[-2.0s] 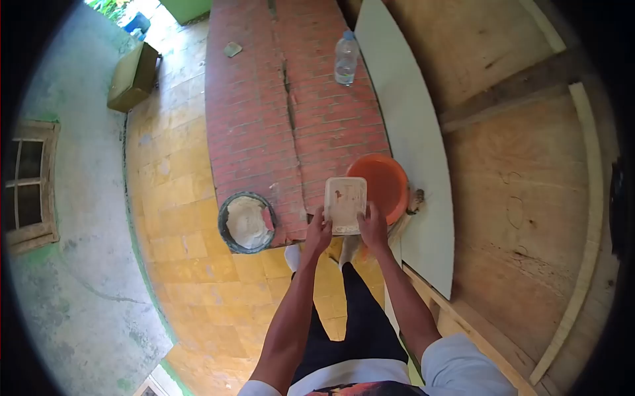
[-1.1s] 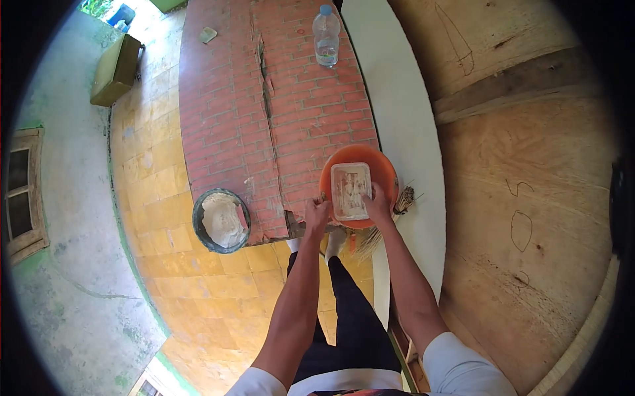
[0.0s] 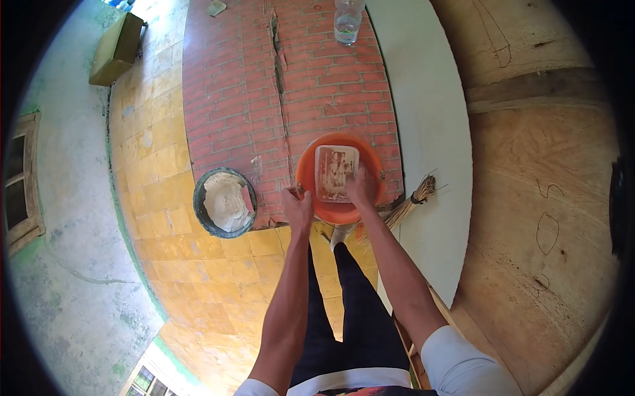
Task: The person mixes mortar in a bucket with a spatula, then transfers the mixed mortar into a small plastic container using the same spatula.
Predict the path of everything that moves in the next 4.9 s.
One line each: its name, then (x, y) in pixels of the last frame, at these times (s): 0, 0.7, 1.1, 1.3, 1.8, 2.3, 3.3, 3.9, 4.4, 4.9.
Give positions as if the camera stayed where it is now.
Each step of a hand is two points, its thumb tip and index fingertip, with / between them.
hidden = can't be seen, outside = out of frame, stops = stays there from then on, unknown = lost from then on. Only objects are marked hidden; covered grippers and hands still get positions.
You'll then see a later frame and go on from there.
clear rectangular plastic container: (336, 174) (337, 174) (338, 178) (338, 181) (339, 184) (339, 188) (339, 199) (331, 201) (333, 186) (337, 179)
left hand: (310, 192)/(300, 192) (329, 191)/(315, 169) (329, 191)/(317, 174) (326, 193)/(316, 177) (329, 188)/(335, 180) (326, 190)/(331, 180) (324, 189)/(332, 192) (321, 189)/(321, 194) (316, 189)/(320, 163) (325, 183)/(316, 158)
right hand: (348, 175)/(355, 166) (349, 175)/(354, 166) (349, 178)/(355, 176) (349, 181)/(356, 178) (334, 183)/(339, 176) (325, 186)/(326, 180) (337, 178)/(338, 168) (340, 180)/(341, 176) (341, 160)/(337, 151) (354, 178)/(343, 162)

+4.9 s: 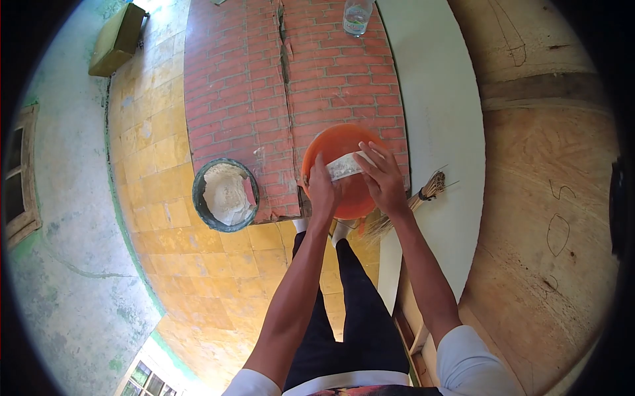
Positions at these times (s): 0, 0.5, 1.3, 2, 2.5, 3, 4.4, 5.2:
clear rectangular plastic container: (346, 172) (354, 168) (358, 177) (360, 178) (362, 165) (358, 163) (370, 182) (368, 169)
left hand: (332, 176)/(324, 149) (335, 171)/(328, 160) (340, 175)/(331, 179) (339, 177)/(330, 180) (336, 177)/(331, 177) (347, 168)/(326, 156) (351, 203)/(354, 209) (335, 185)/(330, 169)
right hand: (365, 171)/(354, 154) (384, 165)/(386, 149) (387, 176)/(390, 161) (379, 182)/(387, 159) (388, 166)/(386, 138) (378, 173)/(381, 147) (365, 161)/(389, 144) (389, 175)/(398, 161)

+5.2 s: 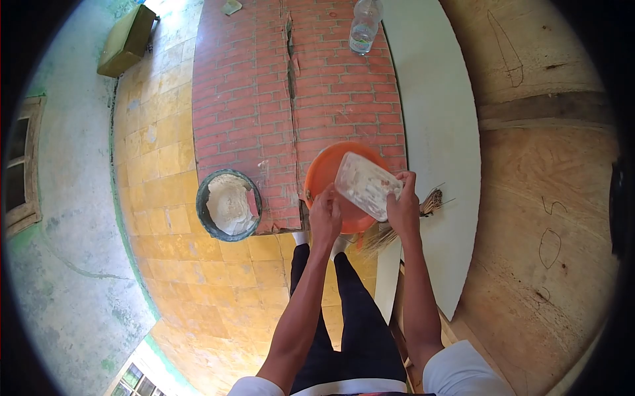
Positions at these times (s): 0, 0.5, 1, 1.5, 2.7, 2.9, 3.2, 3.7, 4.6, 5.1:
clear rectangular plastic container: (368, 186) (356, 182) (361, 182) (357, 179) (350, 181) (349, 181) (348, 185) (352, 192) (351, 195) (350, 188)
left hand: (336, 200)/(332, 185) (352, 200)/(339, 182) (345, 199)/(325, 179) (342, 187)/(320, 162) (334, 185)/(320, 160) (335, 187)/(319, 163) (333, 193)/(318, 166) (331, 197)/(323, 168) (332, 196)/(327, 176) (331, 189)/(328, 174)
right hand: (388, 192)/(397, 179) (376, 195)/(377, 169) (388, 186)/(383, 171) (381, 187)/(378, 181) (373, 184)/(373, 168) (371, 184)/(372, 169) (370, 187)/(372, 171) (372, 194)/(370, 186) (368, 196)/(367, 197) (369, 192)/(367, 186)

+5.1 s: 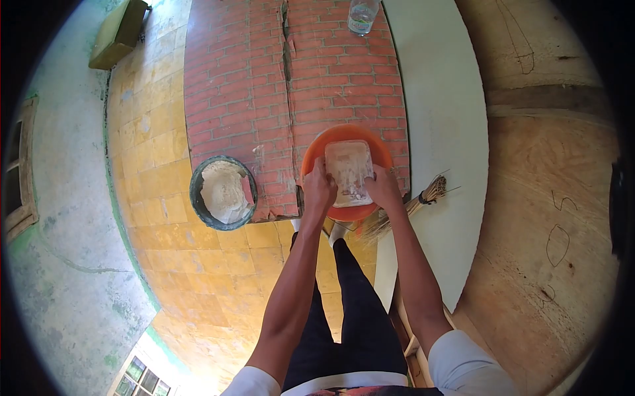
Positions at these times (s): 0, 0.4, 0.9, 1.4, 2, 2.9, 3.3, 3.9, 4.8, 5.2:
clear rectangular plastic container: (349, 173) (350, 171) (347, 182) (346, 184) (347, 183) (347, 184) (348, 186) (342, 183) (290, 196) (317, 186)
left hand: (329, 174)/(326, 158) (329, 175)/(325, 156) (329, 183)/(321, 168) (330, 188)/(319, 172) (331, 188)/(319, 167) (328, 188)/(317, 164) (332, 191)/(320, 166) (320, 189)/(309, 163) (268, 205)/(255, 183) (295, 194)/(281, 169)

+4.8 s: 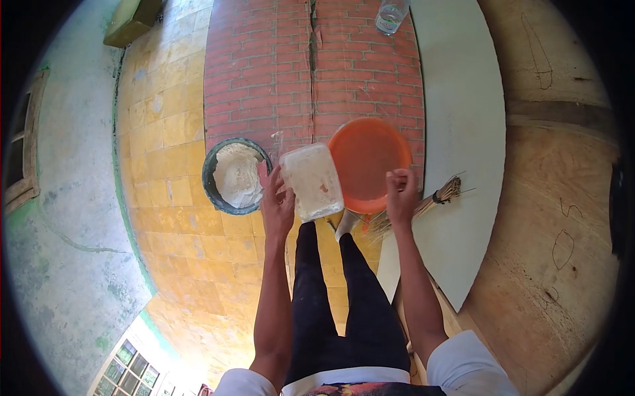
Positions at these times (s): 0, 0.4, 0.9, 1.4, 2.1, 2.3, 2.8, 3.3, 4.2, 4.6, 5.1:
clear rectangular plastic container: (312, 182) (339, 175) (335, 172) (303, 178) (313, 177) (309, 174) (303, 172) stops
orange plastic bucket: (369, 165) (369, 165) (369, 165) (372, 165) (395, 160) (398, 158) stops
left hand: (290, 189)/(278, 167) (318, 180)/(307, 154) (314, 180)/(303, 157) (283, 185)/(272, 163) (294, 182)/(288, 161) (291, 178)/(286, 158) (287, 178)/(281, 156) (292, 191)/(278, 171) (235, 212)/(223, 208) (243, 214)/(229, 208) (235, 213)/(211, 201)
right hand: (390, 175)/(400, 172) (357, 167)/(360, 156) (390, 162)/(399, 152) (405, 168)/(415, 154) (424, 145)/(425, 128) (427, 141)/(427, 124) (428, 138)/(427, 117) (345, 169)/(346, 164) (258, 185)/(268, 179) (257, 171)/(263, 165) (262, 168)/(264, 154)

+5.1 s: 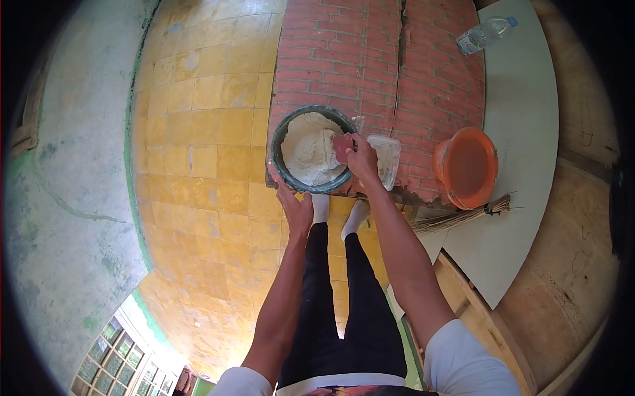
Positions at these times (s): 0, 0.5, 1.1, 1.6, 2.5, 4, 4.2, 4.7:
red-handled spatula: (338, 148) (314, 151) (334, 142) (324, 153) (353, 154) (396, 167) (396, 165) (390, 167)
right hand: (348, 149)/(351, 134) (319, 148)/(317, 142) (344, 140)/(346, 127) (329, 153)/(333, 143) (365, 153)/(365, 146) (403, 170)/(407, 160) (404, 169)/(408, 157) (397, 171)/(401, 159)

